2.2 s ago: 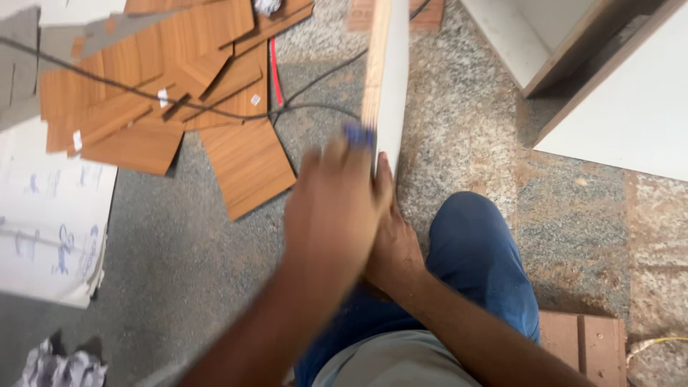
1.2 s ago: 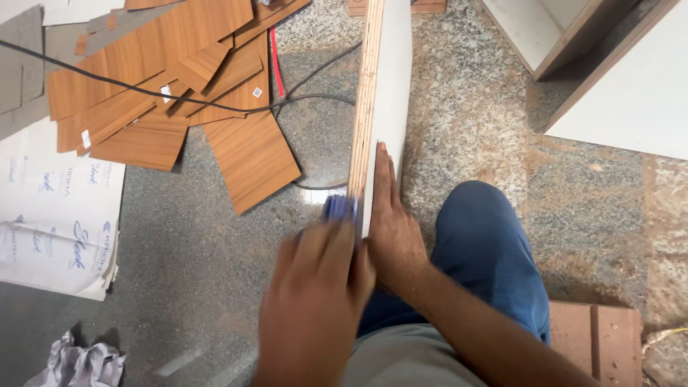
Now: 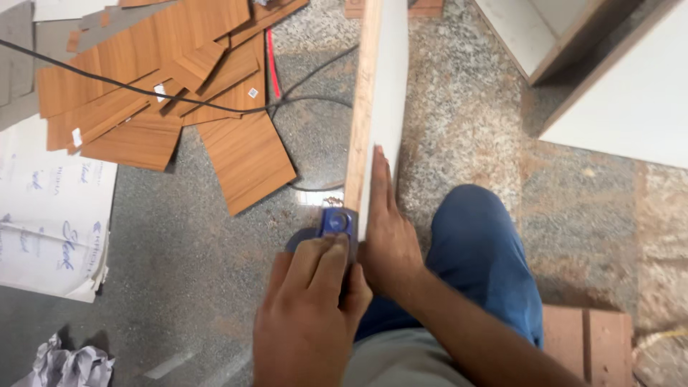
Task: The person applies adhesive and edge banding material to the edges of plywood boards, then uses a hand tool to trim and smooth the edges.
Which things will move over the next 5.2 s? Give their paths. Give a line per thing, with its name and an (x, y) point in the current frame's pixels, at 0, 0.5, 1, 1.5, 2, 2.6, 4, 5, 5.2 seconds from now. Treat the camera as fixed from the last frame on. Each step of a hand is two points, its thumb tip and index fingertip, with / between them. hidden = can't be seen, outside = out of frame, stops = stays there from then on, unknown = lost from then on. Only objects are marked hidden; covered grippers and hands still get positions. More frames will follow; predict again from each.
blue hand plane: (338, 234) (341, 197) (345, 129) outside outside outside outside (350, 133) (338, 238)
white laminated plywood board: (376, 116) (376, 111) (381, 70) (380, 94) (389, 96) (387, 88) (383, 92) (388, 97) (381, 109)
left hand: (363, 253)/(346, 230) (362, 219)/(344, 195) (365, 173)/(346, 162) (384, 28)/(358, 14) outside (386, 6)/(367, 2) outside (363, 168)/(347, 164) (365, 247)/(348, 212)
right hand: (352, 227)/(384, 151) (347, 214)/(374, 144) (345, 223)/(382, 148) (350, 236)/(383, 159) (363, 233)/(385, 175) (352, 242)/(387, 163) (354, 247)/(384, 178) (350, 233)/(392, 159) (348, 230)/(386, 159)

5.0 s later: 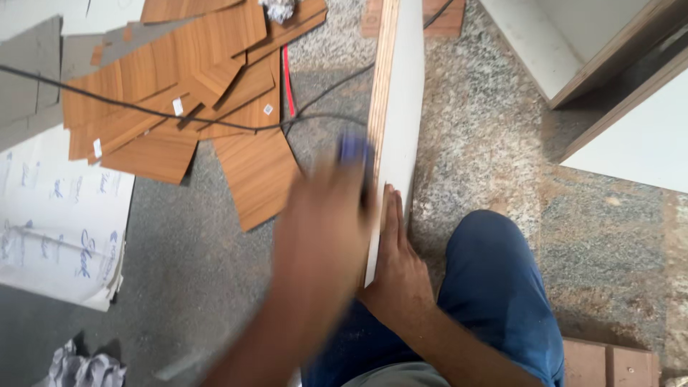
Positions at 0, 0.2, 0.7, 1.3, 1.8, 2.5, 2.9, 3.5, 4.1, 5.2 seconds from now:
blue hand plane: (356, 163) (341, 269) (340, 274) (355, 219) (375, 77) (372, 92) (387, 91) (378, 100) (382, 81) (378, 41)
white laminated plywood board: (394, 127) (388, 138) (386, 141) (393, 112) (402, 105) (401, 111) (408, 114) (402, 118) (403, 114) (397, 115)
left hand: (368, 198)/(352, 193) (367, 280)/(351, 244) (373, 280)/(356, 251) (382, 234)/(364, 214) (387, 106)/(371, 99) (386, 125)/(367, 122) (398, 112)/(375, 108) (396, 121)/(374, 116) (398, 116)/(376, 99) (394, 80)/(374, 73)
right hand: (356, 258)/(398, 187) (353, 255)/(392, 187) (358, 260)/(393, 193) (359, 222)/(396, 154) (352, 246)/(394, 156) (352, 239)/(380, 155) (346, 234)/(380, 159) (339, 236)/(376, 162) (346, 235)/(388, 165) (342, 245)/(383, 167)

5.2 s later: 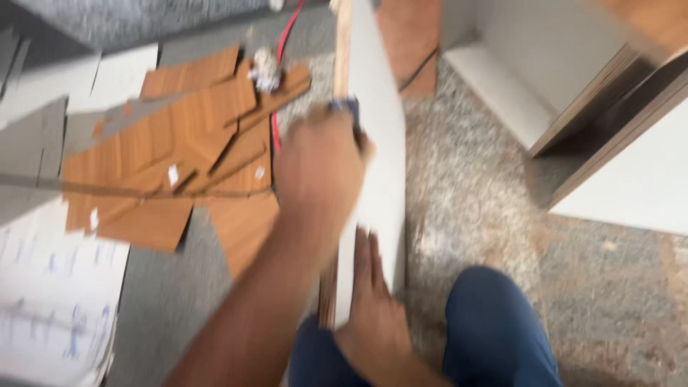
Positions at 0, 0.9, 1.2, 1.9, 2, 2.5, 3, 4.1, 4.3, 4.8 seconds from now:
blue hand plane: (346, 114) (332, 163) outside (339, 79) (340, 146) (346, 136) (344, 29) (309, 352) (313, 359) (324, 371)
white laminated plywood board: (373, 172) (365, 131) (369, 155) (378, 147) (372, 148) (376, 144) (376, 152) (371, 194) (369, 198) (372, 199)
left hand: (364, 149)/(345, 143) (352, 169)/(340, 145) outside (354, 104)/(341, 92) (356, 150)/(344, 134) (364, 160)/(348, 129) (347, 14)/(342, 14) (302, 336)/(310, 313) (306, 338)/(320, 318) (316, 349)/(327, 326)
right hand: (327, 306)/(363, 224) (350, 295)/(366, 263) (357, 300)/(371, 271) (362, 312)/(373, 282) (361, 311)/(371, 282) (364, 311)/(372, 281) (366, 308)/(368, 284) (347, 313)/(356, 303) (354, 317)/(360, 276) (360, 312)/(363, 285)

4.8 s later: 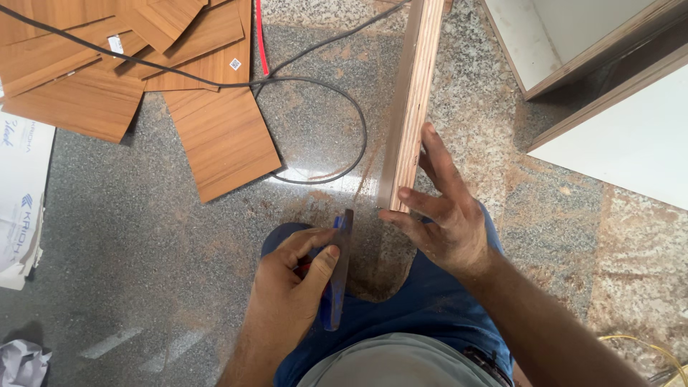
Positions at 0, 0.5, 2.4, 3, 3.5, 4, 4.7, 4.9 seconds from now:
blue hand plane: (337, 270) (318, 274) (279, 236) (322, 252) (324, 265) (334, 266) (375, 153) (362, 225)
white laminated plywood board: (414, 113) (405, 90) hidden hidden (382, 104) (410, 78) (407, 56) (399, 64)
left hand: (334, 250)/(336, 233) (309, 252)/(319, 241) (262, 216)/(298, 218) (314, 240)/(337, 248) (322, 255)/(344, 245) (334, 252)/(342, 226) (395, 205)/(373, 178) (379, 253)/(372, 216)
right hand: (378, 220)/(399, 193) (375, 217)/(374, 188) unknown

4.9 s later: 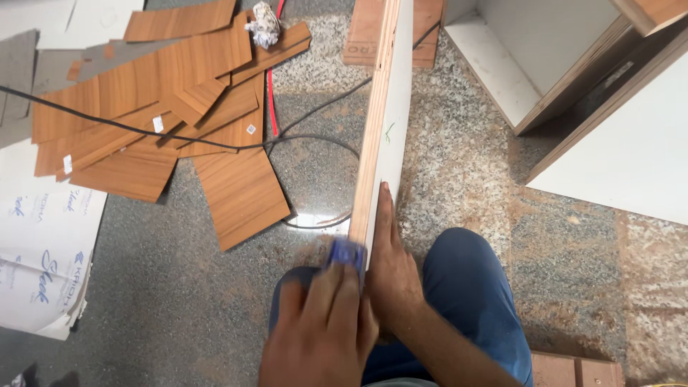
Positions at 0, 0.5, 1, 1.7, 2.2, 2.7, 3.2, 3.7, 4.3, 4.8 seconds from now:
blue hand plane: (346, 263) (353, 232) (363, 223) (384, 245) (402, 171) (406, 71) (417, 72) (404, 118) (409, 111) (375, 205)
white laminated plywood board: (384, 129) (389, 137) (389, 134) (401, 137) (406, 128) (403, 158) (415, 158) (413, 143) (415, 149) (402, 142)
left hand: (363, 290)/(355, 255) (384, 249)/(371, 219) (388, 251)/(370, 224) (405, 268)/(392, 240) (422, 208)/(405, 167) (427, 106)/(407, 86) (433, 116)/(415, 89) (415, 153)/(398, 131) (417, 146)/(407, 114) (391, 231)/(380, 202)
right hand: (353, 252)/(388, 188) (349, 250)/(386, 186) (358, 248)/(391, 189) (375, 246)/(411, 189) (375, 246)/(411, 186) (372, 249)/(411, 183) (358, 255)/(405, 189) (372, 243)/(412, 183) (353, 254)/(395, 183) (358, 253)/(389, 183)

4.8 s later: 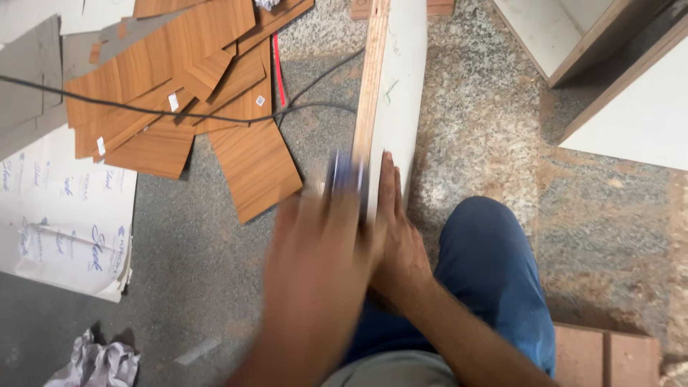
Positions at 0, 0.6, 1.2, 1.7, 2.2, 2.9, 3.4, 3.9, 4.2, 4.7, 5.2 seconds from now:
blue hand plane: (346, 185) (356, 152) (363, 100) (340, 207) (355, 144) outside outside (355, 107) outside outside outside
white laminated plywood board: (388, 108) (385, 110) (392, 113) (382, 111) (391, 87) (380, 88) (387, 90) (390, 86) (381, 89) (366, 85) (379, 103)
left hand: (367, 212)/(351, 180) (372, 192)/(354, 165) (379, 143)/(355, 132) (378, 215)/(358, 196) (368, 178)/(352, 147) outside (376, 11)/outside (372, 134)/(358, 110) outside outside outside
right hand: (352, 233)/(374, 156) (350, 232)/(374, 162) (350, 236)/(387, 160) (350, 227)/(392, 155) (349, 233)/(375, 163) (353, 257)/(380, 168) (342, 244)/(380, 167) (353, 249)/(378, 170) (344, 245)/(383, 159) (337, 258)/(376, 161) (350, 253)/(384, 166)

